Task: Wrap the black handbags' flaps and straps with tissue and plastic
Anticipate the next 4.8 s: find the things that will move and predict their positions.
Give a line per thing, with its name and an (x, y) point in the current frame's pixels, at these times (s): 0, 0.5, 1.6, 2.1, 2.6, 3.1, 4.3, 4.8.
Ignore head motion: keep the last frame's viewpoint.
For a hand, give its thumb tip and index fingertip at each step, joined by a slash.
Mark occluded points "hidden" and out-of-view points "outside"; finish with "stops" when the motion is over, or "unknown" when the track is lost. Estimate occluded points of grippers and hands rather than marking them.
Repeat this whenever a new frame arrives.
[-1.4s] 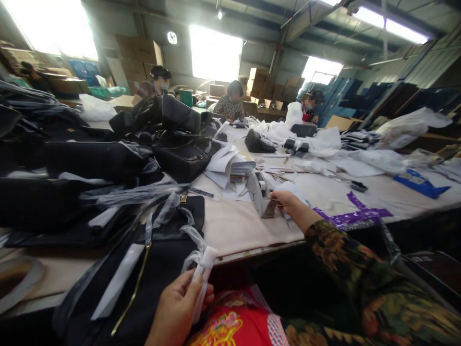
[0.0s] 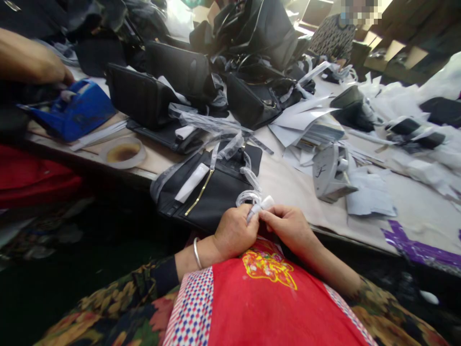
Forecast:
black handbag with gold zipper: (207, 187) (207, 187) (207, 187) (207, 187) (221, 201) (280, 217) hidden hidden
plastic-wrapped bag strap: (254, 204) (255, 204) (251, 197) (247, 202) (302, 209) stops
left hand: (258, 216)/(258, 218) (258, 218)/(256, 220) (254, 203)/(253, 210) (220, 197)/(216, 184) (177, 184)/(172, 178) (236, 221)/(233, 210) unknown
right hand: (258, 213)/(266, 227) (256, 210)/(267, 227) (260, 208)/(257, 215) (263, 203)/(258, 203) (251, 208)/(239, 219) unknown

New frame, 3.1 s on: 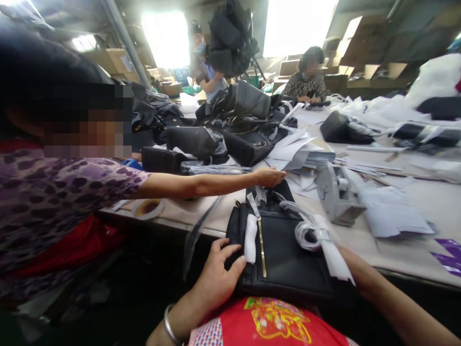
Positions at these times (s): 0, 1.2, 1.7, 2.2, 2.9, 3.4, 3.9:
black handbag with gold zipper: (277, 248) hidden hidden (271, 239) stops
white tissue paper sheet: hidden hidden (284, 149) (278, 135) (157, 179) (138, 179) (87, 121)

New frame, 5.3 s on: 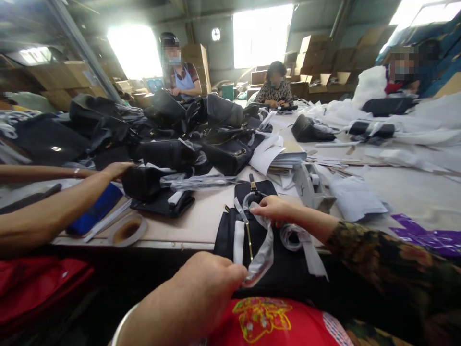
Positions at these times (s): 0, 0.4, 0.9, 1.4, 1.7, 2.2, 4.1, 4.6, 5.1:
plastic-wrapped bag strap: (263, 255) (247, 249) (239, 249) (217, 252) (215, 194) (241, 199) (127, 216) (110, 92) (148, 130)
left hand: (231, 290)/(242, 294) (224, 281)/(237, 265) (252, 215)/(252, 222) (198, 301)/(200, 317) (220, 192)/(220, 197) unknown
right hand: (250, 213)/(260, 212) (249, 205)/(250, 202) (249, 202)/(249, 197) (249, 198)/(248, 194) (244, 193)/(237, 205) (240, 181)/(242, 182) (241, 166)/(241, 172) (248, 199)/(248, 198) (253, 196)/(252, 196)

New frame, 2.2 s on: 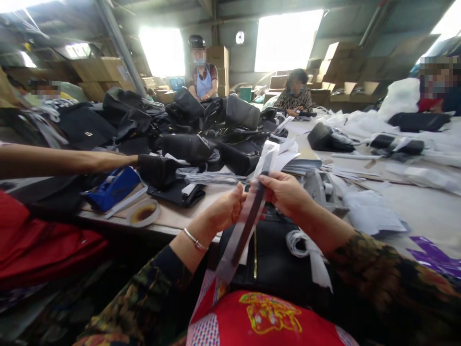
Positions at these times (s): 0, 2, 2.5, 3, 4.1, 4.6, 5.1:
plastic-wrapped bag strap: (252, 197) (147, 198) (145, 86) (178, 122) (221, 199) (230, 207) (231, 211)
right hand: (254, 178)/(256, 179) (255, 166)/(254, 171) (257, 199)/(258, 198) (263, 196)/(262, 196) (249, 210)/(245, 230) (248, 233)/(247, 240) (251, 222)/(245, 222)

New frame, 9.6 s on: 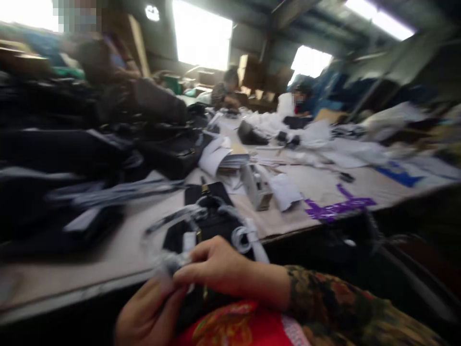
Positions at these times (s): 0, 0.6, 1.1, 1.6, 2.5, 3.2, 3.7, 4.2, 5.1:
plastic-wrapped bag strap: (169, 259) (164, 284) (160, 287) (186, 281) (193, 264) (198, 243) (193, 243) (191, 240) (203, 234)
right hand: (168, 294)/(189, 291) (179, 318)/(183, 320) (163, 322)/(167, 326) (185, 308)/(191, 311) (196, 269)/(202, 284) (205, 273)/(204, 273) (202, 225)/(200, 229) (200, 231)/(208, 245) (194, 253)/(210, 259)

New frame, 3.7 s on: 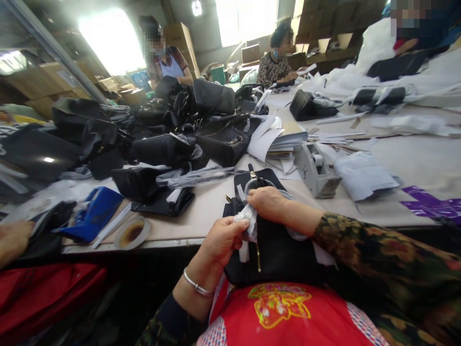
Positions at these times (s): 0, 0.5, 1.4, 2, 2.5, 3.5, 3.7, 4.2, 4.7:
plastic-wrapped bag strap: (246, 217) (245, 214) (255, 211) (254, 208) (254, 209) (258, 224) (258, 223) (254, 217) (249, 215)
folded white tissue strip: (244, 252) (244, 252) (244, 252) (244, 252) (244, 244) (244, 232) (239, 238) (252, 233) (248, 233)
left hand: (252, 221)/(244, 231) (243, 216)/(241, 225) (256, 218)/(256, 232) (261, 211)/(255, 224) (254, 221)/(255, 229) (248, 236)/(240, 241) (244, 237)/(238, 240) (252, 244)/(249, 234) (253, 243)/(252, 236)
right hand: (254, 203)/(251, 207) (252, 207)/(260, 221) (248, 224)/(262, 232) (256, 226)/(255, 228) (250, 214)/(259, 223) (250, 224)/(260, 231) (250, 225)/(261, 232) (251, 231)/(258, 234) (245, 232)/(253, 236)

